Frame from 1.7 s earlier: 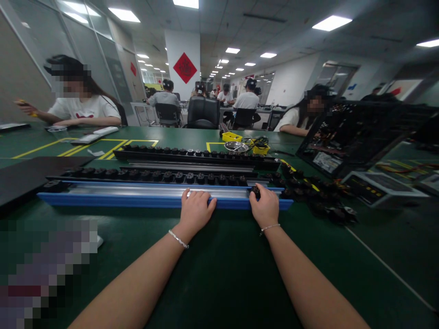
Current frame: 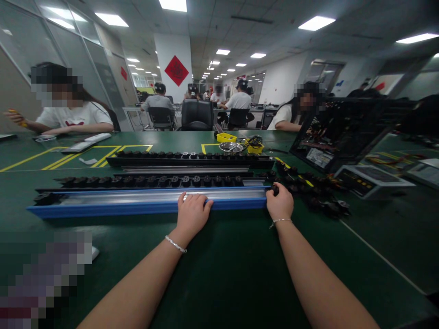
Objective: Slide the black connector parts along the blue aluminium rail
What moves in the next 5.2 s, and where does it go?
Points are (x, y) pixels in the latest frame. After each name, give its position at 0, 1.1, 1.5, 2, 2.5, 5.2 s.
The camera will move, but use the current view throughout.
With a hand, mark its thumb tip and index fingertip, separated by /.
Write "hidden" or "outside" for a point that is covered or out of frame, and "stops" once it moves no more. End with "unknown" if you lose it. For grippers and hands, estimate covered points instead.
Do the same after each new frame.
black connector part: (274, 190) (283, 189) (286, 188) (290, 189) (308, 187) hidden
blue aluminium rail: (163, 202) (164, 202) (163, 202) (164, 202) (164, 203) (172, 200)
right hand: (271, 191)/(273, 184) (279, 191)/(285, 181) (282, 191)/(287, 181) (286, 190)/(292, 182) (304, 189)/(312, 183) (251, 190)/(249, 185)

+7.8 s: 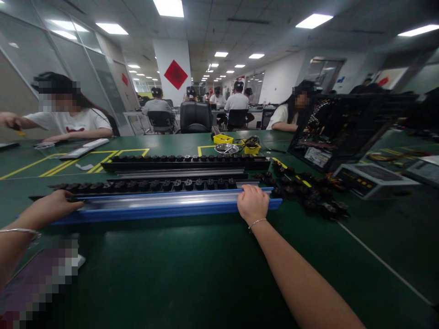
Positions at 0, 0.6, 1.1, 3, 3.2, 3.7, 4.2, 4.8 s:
black connector part: hidden (79, 198) (84, 196) (104, 196) (109, 195) (114, 196) (120, 196) (121, 197)

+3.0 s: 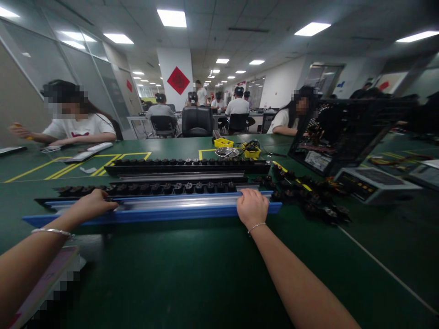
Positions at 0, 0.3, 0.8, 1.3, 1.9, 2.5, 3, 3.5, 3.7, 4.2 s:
black connector part: (107, 199) (112, 198) (116, 199) (122, 199) (123, 200) (123, 201) (132, 200) (138, 201) (140, 201) (149, 201)
blue aluminium rail: (163, 208) (165, 208) (165, 208) (166, 208) (165, 208) (168, 208) (175, 207) stops
left hand: (118, 202)/(106, 196) (122, 202)/(110, 197) (124, 202)/(113, 196) (129, 202)/(120, 195) (132, 203)/(121, 205) (133, 205)/(118, 211) (142, 205)/(129, 210) (146, 204)/(135, 206) (148, 205)/(135, 208) (155, 204)/(143, 207)

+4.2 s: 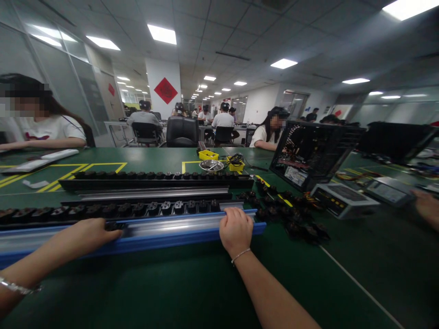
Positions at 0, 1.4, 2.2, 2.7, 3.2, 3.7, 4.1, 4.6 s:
black connector part: (112, 226) (128, 225) (135, 225) (141, 224) (142, 224) (149, 224) (153, 224) (156, 225)
left hand: (121, 229)/(104, 234) (138, 227)/(120, 236) (144, 226)/(126, 237) (149, 226)/(131, 235) (150, 226)/(134, 235) (157, 226)/(140, 234) (161, 225)/(145, 232) (163, 226)/(148, 234)

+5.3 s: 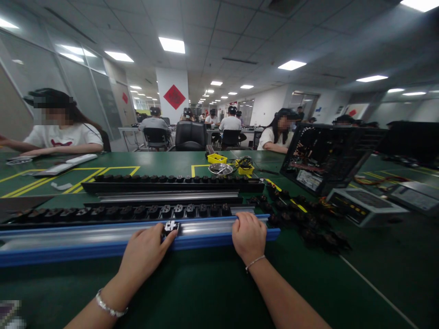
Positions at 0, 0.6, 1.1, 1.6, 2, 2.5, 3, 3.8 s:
black connector part: (171, 228) (176, 228) (180, 228) (182, 228) (182, 227) (185, 227) (187, 227) (196, 227)
left hand: (175, 232)/(165, 237) (179, 235)/(169, 235) (181, 238)/(174, 231) (182, 239)/(174, 234) (182, 241)/(176, 233) (182, 241)/(179, 235) (183, 241)/(180, 232) (186, 244)/(190, 230)

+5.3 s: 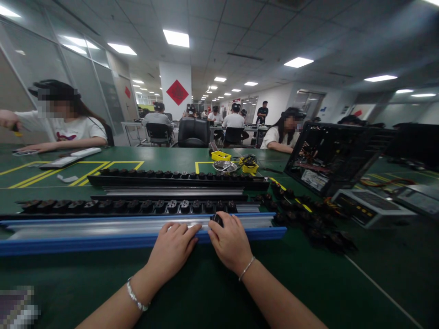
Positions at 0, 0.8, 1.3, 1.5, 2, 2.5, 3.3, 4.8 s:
black connector part: (217, 220) (230, 218) (231, 216) (233, 218) (240, 219) (248, 218) (254, 219) (294, 217)
right hand: (211, 230)/(208, 225) (224, 223)/(222, 223) (231, 220)/(227, 213) (234, 220)/(232, 213) (240, 221)/(240, 213) (246, 220)/(247, 212) (252, 219)/(258, 220) (290, 216)/(296, 216)

